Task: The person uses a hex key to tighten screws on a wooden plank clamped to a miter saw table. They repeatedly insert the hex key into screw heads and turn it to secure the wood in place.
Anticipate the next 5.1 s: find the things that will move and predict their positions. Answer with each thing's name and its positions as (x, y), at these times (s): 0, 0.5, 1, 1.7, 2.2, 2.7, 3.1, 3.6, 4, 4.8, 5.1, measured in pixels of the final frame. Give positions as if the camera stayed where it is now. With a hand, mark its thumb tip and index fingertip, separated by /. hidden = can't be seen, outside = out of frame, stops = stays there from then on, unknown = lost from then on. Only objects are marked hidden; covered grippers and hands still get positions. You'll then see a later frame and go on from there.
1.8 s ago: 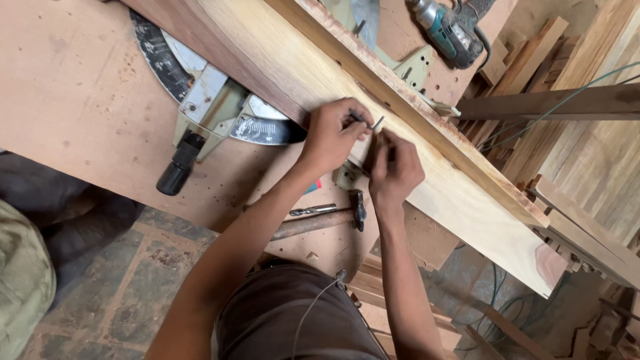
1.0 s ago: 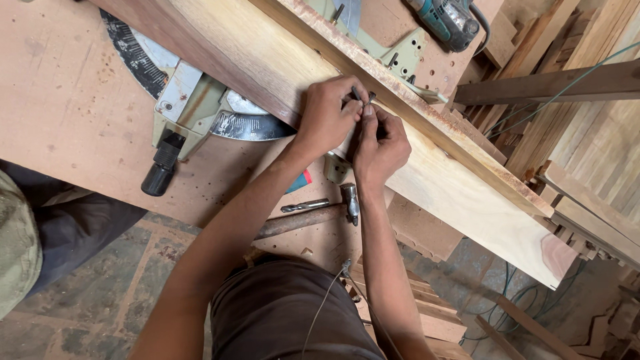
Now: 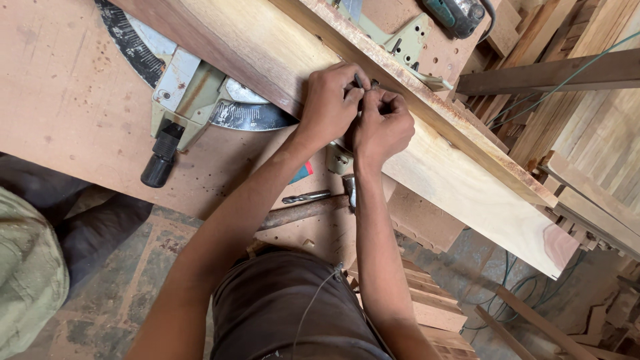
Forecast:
L-shaped metal hex key: (369, 91) (369, 91) (368, 89) (368, 89) (370, 98) (362, 127) (391, 128) (400, 103) (415, 105) (423, 103) (422, 104)
left hand: (358, 89)/(362, 85) (356, 90)/(360, 86) (357, 88)/(360, 83) (362, 83)/(364, 79) (367, 93)/(369, 87) (356, 125)/(352, 113) (388, 134)/(388, 131) (402, 104)/(411, 109) (406, 97)/(400, 102) (409, 112)/(399, 107) (406, 113)/(398, 109)
right hand: (374, 92)/(376, 95) (373, 89)/(374, 94) (375, 86)/(375, 91) (373, 85)/(372, 89) (368, 105)/(372, 95) (376, 118)/(371, 117) (406, 129)/(406, 134) (411, 124)/(408, 102) (420, 112)/(423, 102) (428, 124)/(423, 112) (431, 120)/(423, 112)

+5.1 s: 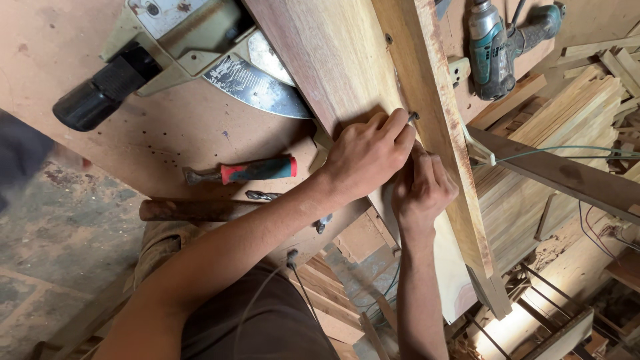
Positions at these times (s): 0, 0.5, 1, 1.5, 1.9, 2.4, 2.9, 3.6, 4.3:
L-shaped metal hex key: (415, 141) (414, 140) (413, 141) (412, 141) (412, 141) (412, 138) (413, 129) (394, 127) (390, 129)
left hand: (396, 142)/(392, 136) (397, 144)/(395, 132) (395, 142)/(393, 134) (395, 142)/(395, 131) (395, 143)/(394, 133) (394, 132)/(389, 123) (396, 130)/(396, 121) (374, 133)/(377, 124) (372, 123)/(379, 116)
right hand: (414, 159)/(412, 149) (411, 162)/(414, 143) (407, 160)/(412, 143) (406, 158)/(413, 142) (405, 157)/(414, 142) (408, 153)/(413, 138) (407, 146)/(414, 132) (392, 142)/(400, 130) (389, 145)/(392, 139)

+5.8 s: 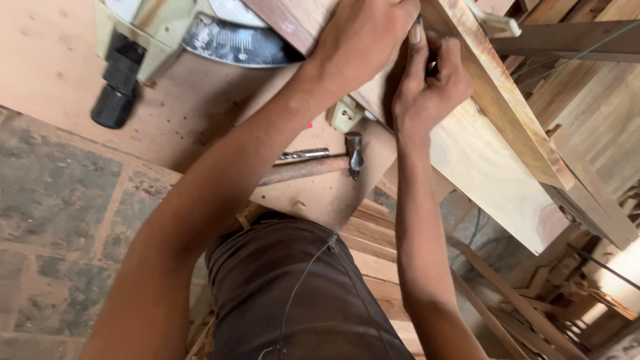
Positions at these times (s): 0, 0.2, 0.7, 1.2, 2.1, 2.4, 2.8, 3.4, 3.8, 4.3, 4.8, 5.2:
L-shaped metal hex key: (419, 22) (406, 40) (370, 149) (360, 172) (358, 62) (359, 49) (366, 55) (366, 64) (365, 60) (365, 63) (365, 66) (360, 49)
right hand: (421, 32)/(420, 41) (409, 61)/(414, 55) (379, 149)/(385, 144) (372, 184)/(372, 176) (353, 81)/(356, 76) (350, 66)/(357, 62) (357, 67)/(362, 74) (355, 74)/(362, 82) (359, 74)/(365, 80) (355, 76)/(362, 80) (360, 75)/(362, 87) (356, 60)/(358, 69)

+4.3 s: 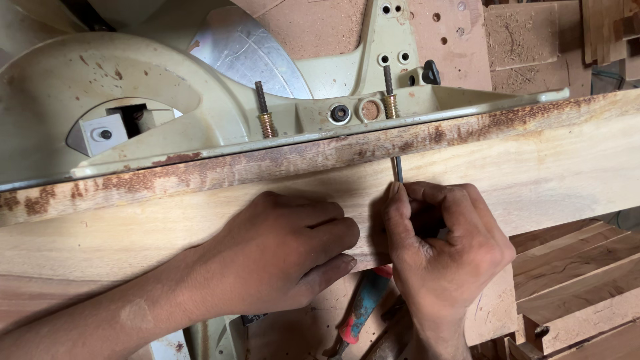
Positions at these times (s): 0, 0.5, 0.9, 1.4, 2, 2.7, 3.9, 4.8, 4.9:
L-shaped metal hex key: (398, 173) (399, 172) (381, 159) (349, 143) (342, 145) (362, 177) (361, 192) (344, 180) (344, 181)
left hand: (348, 269)/(340, 251) (349, 266)/(338, 248) (375, 221)/(373, 210) (344, 201)/(346, 192) (334, 196)/(333, 190) (364, 209)/(356, 207) (387, 228)/(385, 227) (351, 207)/(348, 207) (354, 205)/(348, 201)
right hand: (400, 192)/(411, 191) (404, 186)/(415, 191) (387, 172)/(395, 173) (348, 150)/(357, 148) (342, 147)/(351, 146) (366, 109)/(328, 94) (358, 119)/(331, 109) (332, 106)/(307, 96) (334, 104)/(309, 94)

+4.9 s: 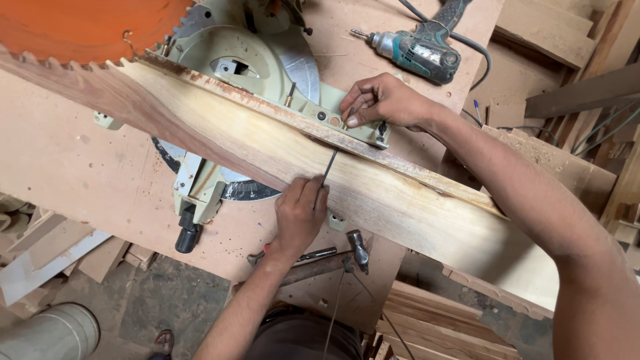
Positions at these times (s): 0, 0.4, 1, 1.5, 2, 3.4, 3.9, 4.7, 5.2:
L-shaped metal hex key: (328, 169) (330, 165) (337, 158) (323, 169) (323, 153) (361, 164) (366, 166) (371, 168) (375, 170)
left hand: (325, 187)/(322, 181) (323, 194)/(326, 187) (329, 193)/(330, 188) (334, 198)/(332, 194) (320, 154)/(335, 161) (356, 157)/(350, 157) (361, 155)/(353, 154) stops
right hand: (351, 123)/(343, 110) (350, 124)/(342, 110) (358, 119)/(349, 106) (363, 115)/(352, 104) (363, 116)/(353, 104) (380, 185)/(379, 173) (390, 193)/(385, 173) (392, 191)/(386, 174) (390, 183)/(390, 176)

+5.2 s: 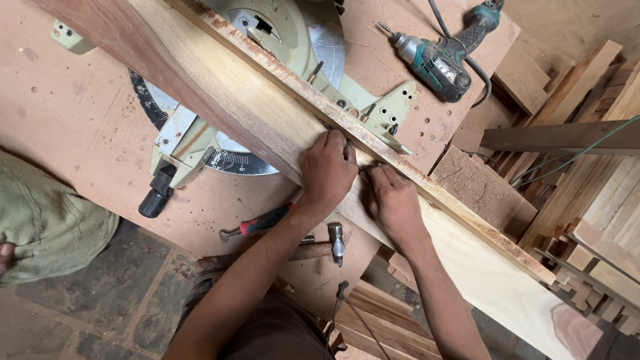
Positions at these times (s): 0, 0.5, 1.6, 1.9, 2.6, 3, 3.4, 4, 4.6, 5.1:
L-shaped metal hex key: (359, 167) (359, 157) (360, 157) (364, 157) (360, 156) (356, 152) (359, 152) (360, 149) (360, 145) (353, 143)
left hand: (350, 148)/(343, 146) (352, 145)/(344, 142) (352, 146)/(347, 142) (353, 145)/(349, 141) (356, 143)/(350, 141) (352, 147)/(350, 138) (353, 144)/(351, 137) (357, 142)/(349, 140) (359, 137)/(351, 134) (356, 139)/(352, 128)
right hand: (370, 182)/(372, 176) (360, 177)/(362, 159) (358, 179)/(364, 160) (359, 179)/(369, 160) (358, 173)/(367, 158) (364, 165)/(366, 154) (363, 170)/(363, 153) (364, 161)/(367, 155) (363, 162)/(367, 151) (355, 151)/(360, 154)

